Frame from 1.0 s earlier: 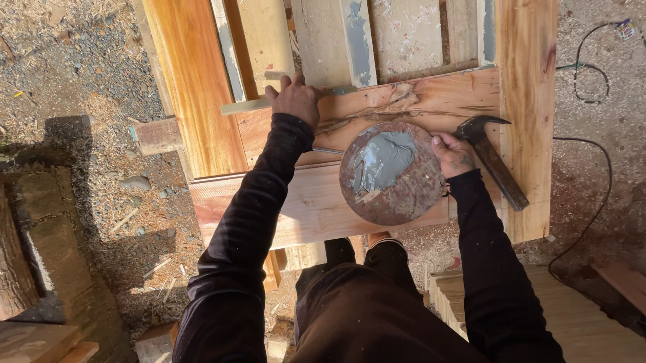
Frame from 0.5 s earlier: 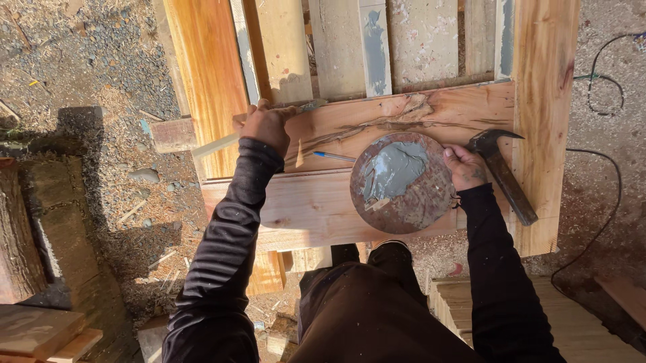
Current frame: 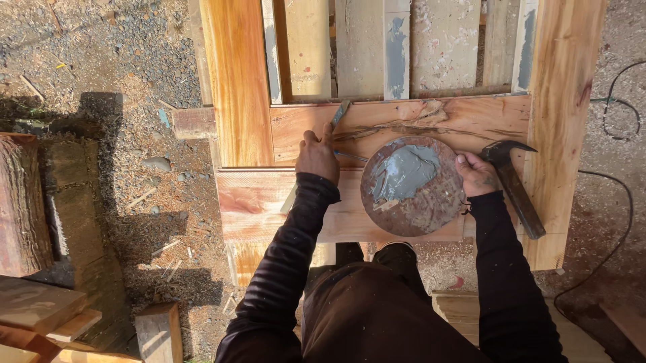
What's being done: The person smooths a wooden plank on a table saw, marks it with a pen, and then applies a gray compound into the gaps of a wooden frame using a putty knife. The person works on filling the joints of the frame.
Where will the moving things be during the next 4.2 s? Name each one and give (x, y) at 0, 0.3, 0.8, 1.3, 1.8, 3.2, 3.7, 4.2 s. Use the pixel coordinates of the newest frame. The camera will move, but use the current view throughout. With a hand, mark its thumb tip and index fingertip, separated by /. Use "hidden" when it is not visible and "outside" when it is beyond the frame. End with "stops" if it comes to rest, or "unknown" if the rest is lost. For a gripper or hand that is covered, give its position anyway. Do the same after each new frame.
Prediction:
thin flat wooden putty spreader stick: (317, 154) (324, 158) (293, 139) (288, 139) (248, 149) (412, 76) (286, 88) (222, 103)
left hand: (326, 143)/(329, 117) (329, 150)/(327, 125) (301, 138)/(299, 111) (297, 150)/(288, 119) (264, 151)/(274, 123) (436, 80)/(433, 80) (326, 87)/(318, 93) (244, 102)/(259, 100)

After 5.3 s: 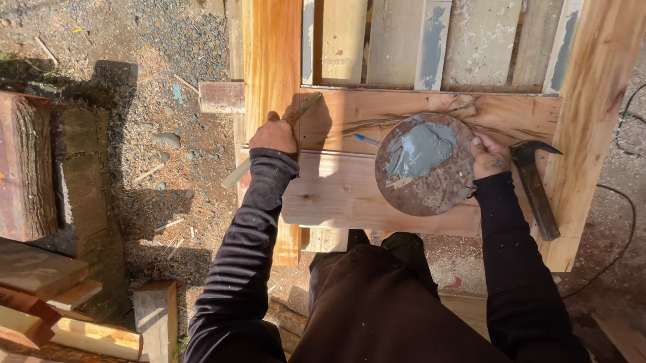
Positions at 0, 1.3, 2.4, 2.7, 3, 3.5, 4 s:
thin flat wooden putty spreader stick: (273, 139) (344, 122) (295, 96) (305, 134) (303, 119) (273, 73) (341, 167)
left hand: (287, 126)/(296, 115) (358, 116)/(368, 98) (309, 101)/(331, 83) (315, 130)/(329, 103) (313, 120)/(330, 98) (301, 83)/(320, 78) (356, 164)/(376, 151)
right hand: (474, 135)/(472, 131) (473, 150)/(470, 140) stops

